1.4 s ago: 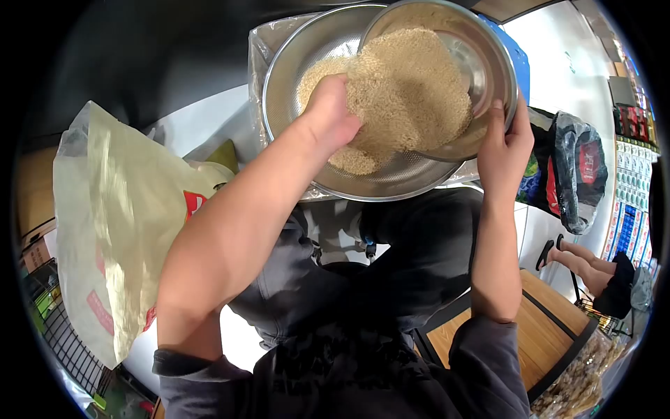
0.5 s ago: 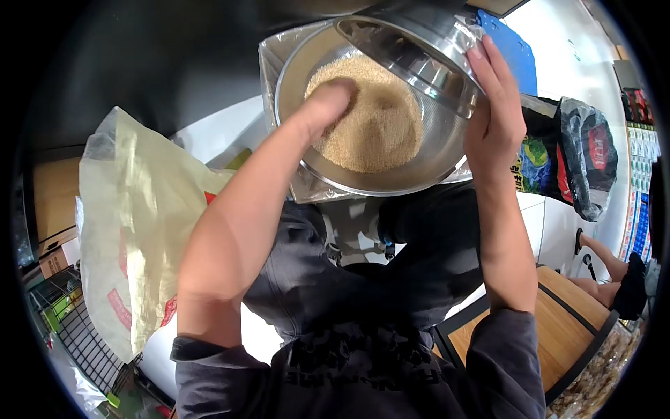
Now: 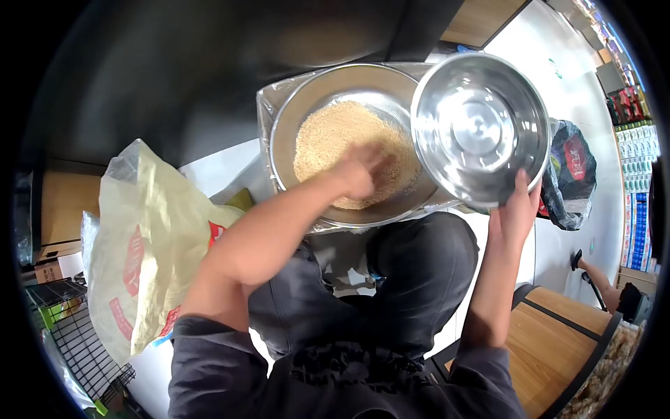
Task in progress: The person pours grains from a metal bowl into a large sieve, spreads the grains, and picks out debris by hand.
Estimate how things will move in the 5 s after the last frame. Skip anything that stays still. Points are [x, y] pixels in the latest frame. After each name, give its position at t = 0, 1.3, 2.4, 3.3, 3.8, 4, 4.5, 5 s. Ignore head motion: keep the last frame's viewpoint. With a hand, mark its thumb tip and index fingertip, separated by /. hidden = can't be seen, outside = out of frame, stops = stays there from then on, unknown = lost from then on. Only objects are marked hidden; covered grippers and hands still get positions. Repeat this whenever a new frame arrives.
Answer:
small steel bowl: [481, 129] [438, 265] hidden hidden hidden hidden hidden hidden
large round metal sieve: [356, 145] [356, 145] [356, 145] [360, 138] [363, 140] [357, 129] [352, 140] [339, 151]
left hand: [384, 179]/[391, 154] [365, 163]/[364, 136] [359, 190]/[358, 180] [272, 142]/[267, 131] [284, 145]/[280, 136] [267, 131]/[265, 123] [254, 135]/[249, 126] [250, 136]/[244, 141]
right hand: [521, 168]/[527, 156] [430, 289]/[424, 281] [469, 260]/[473, 259] [437, 134]/[444, 121] [442, 133]/[450, 133] [441, 121]/[444, 121] [439, 130]/[444, 129] [438, 141]/[443, 148]

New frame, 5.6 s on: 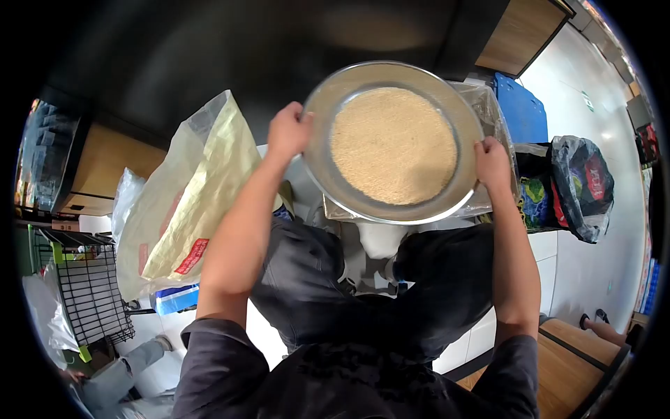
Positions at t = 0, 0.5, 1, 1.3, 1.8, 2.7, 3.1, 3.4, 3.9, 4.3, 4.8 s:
large round metal sieve: [394, 142] [379, 139] [387, 144] [378, 143] [399, 147] [400, 146] [402, 150] [403, 161] stops
left hand: [310, 113]/[301, 120] [296, 113]/[289, 118] [306, 119]/[297, 124] [302, 114]/[293, 120] [330, 121]/[319, 123] [326, 132]/[319, 128] [417, 221]/[411, 201] [423, 225]/[425, 206] stops
right hand: [475, 140]/[481, 149] [462, 139]/[468, 145] [472, 138]/[478, 147] [466, 141]/[471, 146] [478, 150]/[478, 155] [474, 155]/[476, 158] [461, 137]/[463, 120] [423, 146]/[420, 141] [416, 150]/[414, 146] stops

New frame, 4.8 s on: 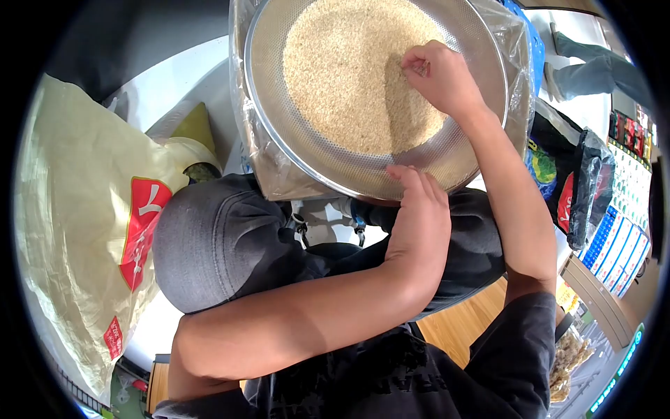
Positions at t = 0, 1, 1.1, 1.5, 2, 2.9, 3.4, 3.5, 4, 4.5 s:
left hand: [415, 210]/[417, 179] [419, 209]/[426, 174] [421, 210]/[428, 174] [423, 207]/[428, 173] [429, 217]/[427, 184] [419, 222]/[438, 174] [415, 219]/[434, 179] [427, 215]/[435, 182] [436, 211]/[439, 174] [439, 207]/[440, 172]
right hand: [413, 74]/[410, 64] [499, 102]/[495, 103] [504, 105]/[499, 105] [519, 108]/[515, 105] [433, 53]/[429, 44] [362, 71]/[366, 64] [364, 65]/[363, 69] [373, 64]/[367, 70] [526, 103]/[518, 99] [511, 72]/[505, 67]

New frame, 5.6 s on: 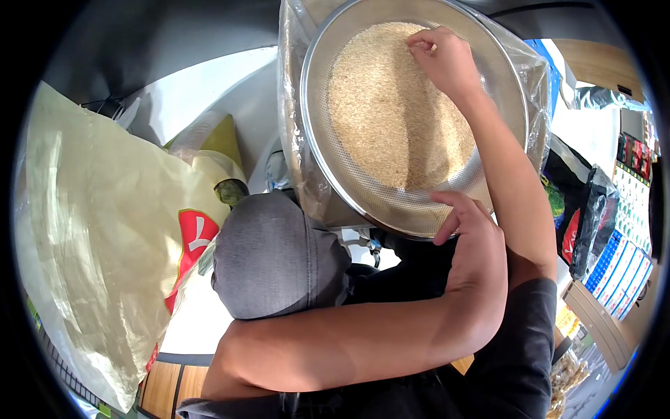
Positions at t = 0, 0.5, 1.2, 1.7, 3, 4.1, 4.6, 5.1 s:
left hand: [453, 256]/[443, 237] [458, 256]/[446, 233] [455, 263]/[457, 234] [447, 281]/[447, 259] [448, 273]/[461, 240] [453, 276]/[458, 243] [465, 256]/[468, 230] [452, 272]/[461, 237]
right hand: [415, 49]/[410, 40] [416, 49]/[413, 42] [537, 126]/[536, 123] [525, 120]/[526, 107] [461, 126]/[462, 118] [474, 125]/[466, 122] [532, 131]/[526, 127] [547, 132]/[541, 128]

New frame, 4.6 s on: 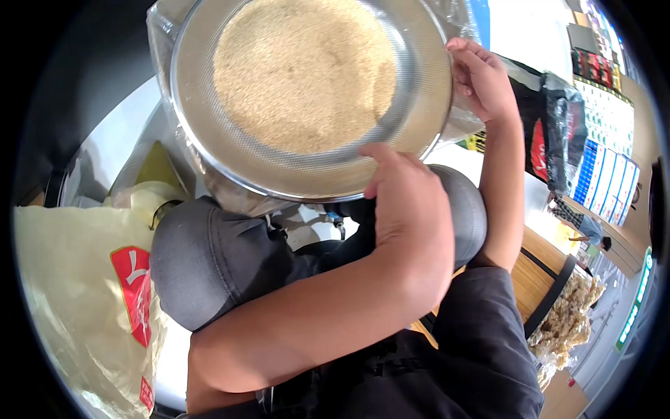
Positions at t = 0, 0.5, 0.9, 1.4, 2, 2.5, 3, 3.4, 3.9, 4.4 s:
left hand: [405, 205]/[402, 175] [396, 226]/[397, 184] [407, 230]/[397, 201] [403, 231]/[394, 209] [382, 255]/[402, 207] [406, 233]/[395, 208] [401, 231]/[394, 204] [403, 228]/[394, 202] [405, 222]/[398, 197] [404, 231]/[406, 184]
right hand: [452, 46]/[444, 45] [472, 45]/[465, 43] [350, 61]/[347, 52] [342, 67]/[341, 56] [343, 70]/[342, 62] [344, 69]/[342, 60] [340, 70]/[340, 64] [357, 51]/[347, 52] [402, 39]/[394, 41] [466, 47]/[465, 52]

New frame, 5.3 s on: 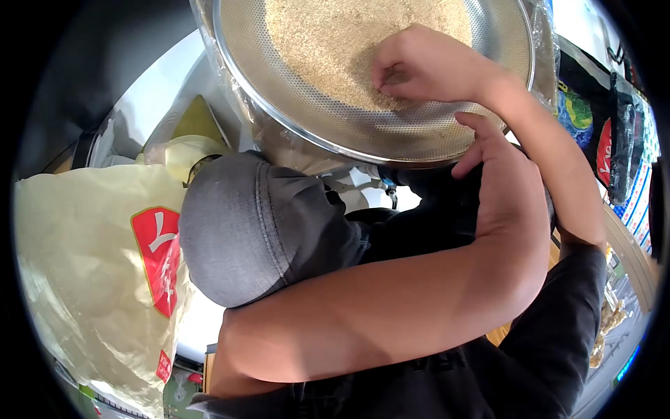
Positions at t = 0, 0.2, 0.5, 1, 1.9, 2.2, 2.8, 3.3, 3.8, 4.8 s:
left hand: [477, 208]/[470, 187] [470, 211]/[468, 194] [462, 228]/[464, 215] [450, 241]/[463, 210] [478, 202]/[473, 176] [483, 196]/[479, 174] [485, 212]/[479, 188] [478, 217]/[473, 193] [472, 224]/[474, 193] [487, 192]/[485, 185]
right hand: [390, 84]/[384, 77] [392, 86]/[385, 79] [395, 94]/[385, 90] [387, 84]/[381, 77] [565, 52]/[557, 45] [550, 28]/[541, 18] [407, 105]/[395, 100] [400, 106]/[391, 97] [399, 104]/[392, 95] [553, 59]/[549, 56]

